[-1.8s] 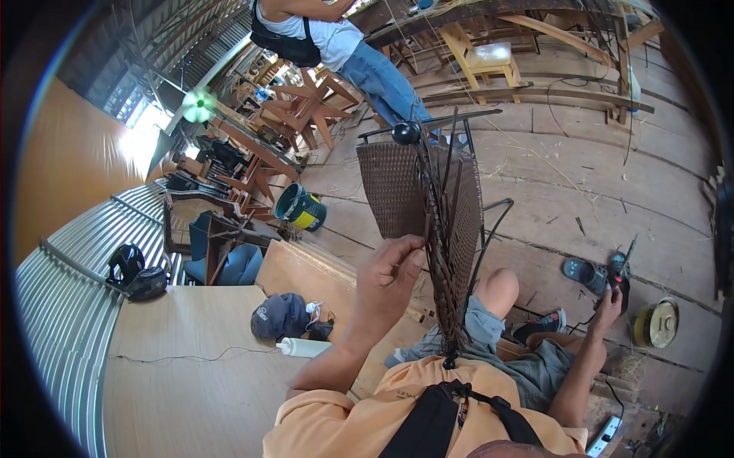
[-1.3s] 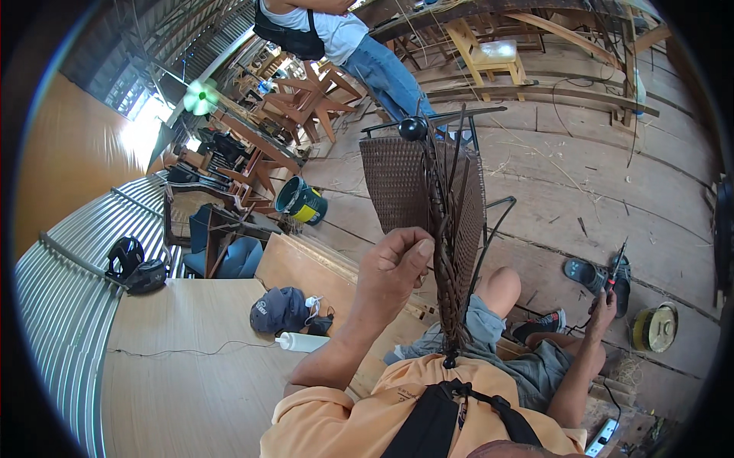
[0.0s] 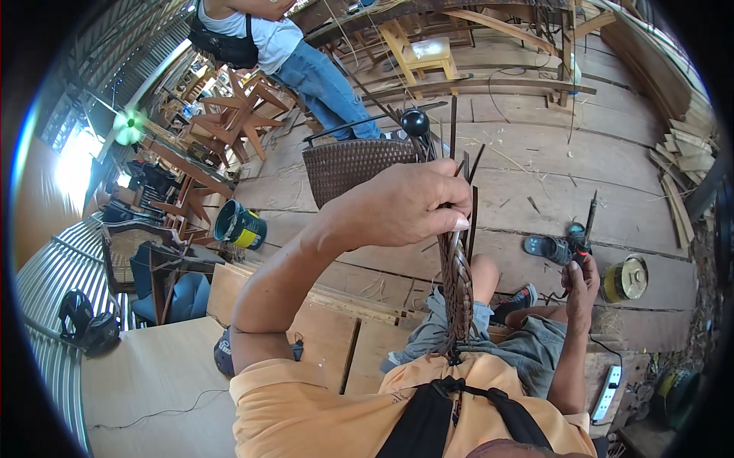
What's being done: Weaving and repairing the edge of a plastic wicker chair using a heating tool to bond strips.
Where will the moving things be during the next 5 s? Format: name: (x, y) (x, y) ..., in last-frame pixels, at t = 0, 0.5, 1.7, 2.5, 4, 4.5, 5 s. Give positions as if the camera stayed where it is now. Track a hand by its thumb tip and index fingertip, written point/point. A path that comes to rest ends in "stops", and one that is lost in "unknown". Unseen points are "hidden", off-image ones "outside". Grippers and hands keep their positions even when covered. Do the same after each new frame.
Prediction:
black and red soldering iron: (584, 248) (561, 264) (551, 276) (547, 277) (559, 275) (557, 273) (556, 270)
right hand: (574, 261)/(574, 259) (572, 288)/(580, 266) (569, 303)/(585, 273) (565, 304)/(579, 276) (583, 311)/(596, 274) (581, 312)/(594, 269) (580, 310)/(595, 263)

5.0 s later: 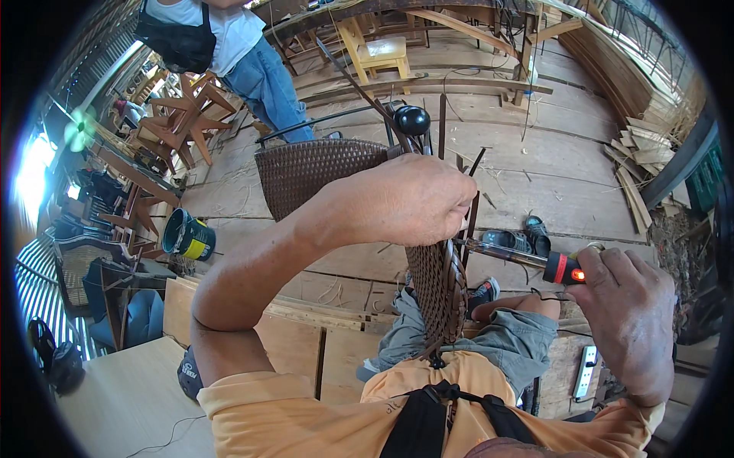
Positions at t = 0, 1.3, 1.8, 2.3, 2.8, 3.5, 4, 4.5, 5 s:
black and red soldering iron: (550, 267) (549, 269) (556, 267) (561, 208) (494, 186) (496, 186) (480, 178) (469, 176) (512, 170)
left hand: (452, 221)/(438, 213) (456, 221)/(443, 209) (454, 221)/(443, 209) (455, 220)/(444, 210) (455, 216)/(444, 211) (458, 213)/(444, 207) (453, 227)/(446, 217) (438, 280)/(453, 247) (445, 280)/(448, 245)
right hand: (576, 301)/(589, 257) (580, 308)/(592, 263) (589, 307)/(609, 261) (516, 253)/(534, 228) (448, 235)/(466, 200) (459, 234)/(470, 200) (448, 230)/(454, 197) (450, 227)/(445, 194) (530, 187)/(488, 187)

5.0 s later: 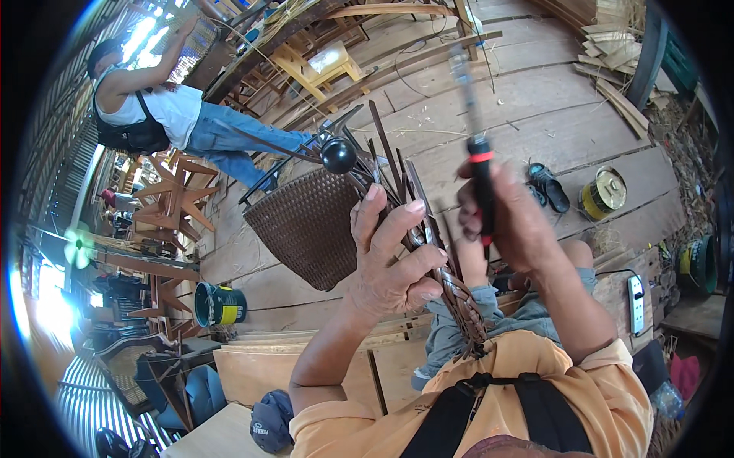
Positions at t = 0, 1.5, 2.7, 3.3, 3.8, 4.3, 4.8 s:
black and red soldering iron: (479, 148) (571, 249) (533, 287) (530, 289) (564, 294) (539, 295) (532, 289)
brown plastic wicker chair: (381, 231) (416, 234) (385, 240) (383, 241) (391, 238) (395, 244) (387, 242)
left hand: (446, 294)/(440, 254) (403, 243)/(411, 178) (409, 234)/(416, 207) (396, 227)/(403, 198) (400, 245)/(435, 233) (413, 238)/(424, 227) (415, 248)/(422, 235)
right hand: (505, 161)/(462, 174) (590, 262)/(559, 255) (558, 312)/(566, 287) (558, 316)/(566, 295) (579, 317)/(586, 293) (565, 318)/(571, 298) (560, 312)/(569, 298)

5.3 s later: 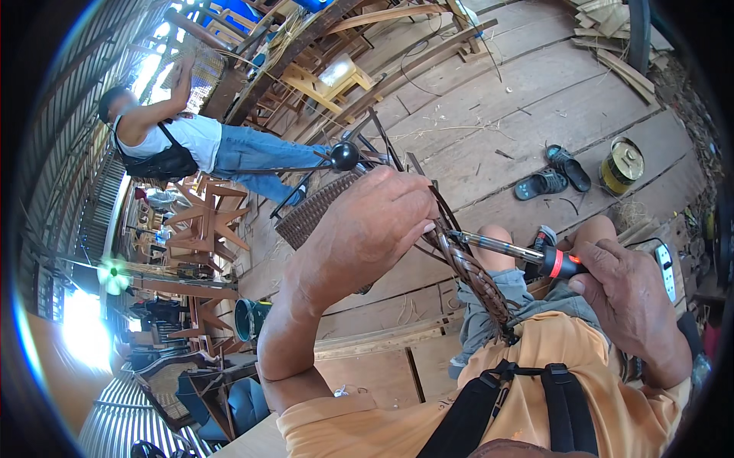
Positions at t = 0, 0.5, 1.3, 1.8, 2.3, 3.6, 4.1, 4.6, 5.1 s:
right hand: (574, 282)/(585, 263) (574, 287)/(584, 267) (568, 284)/(578, 268) (567, 286)/(579, 273) stops

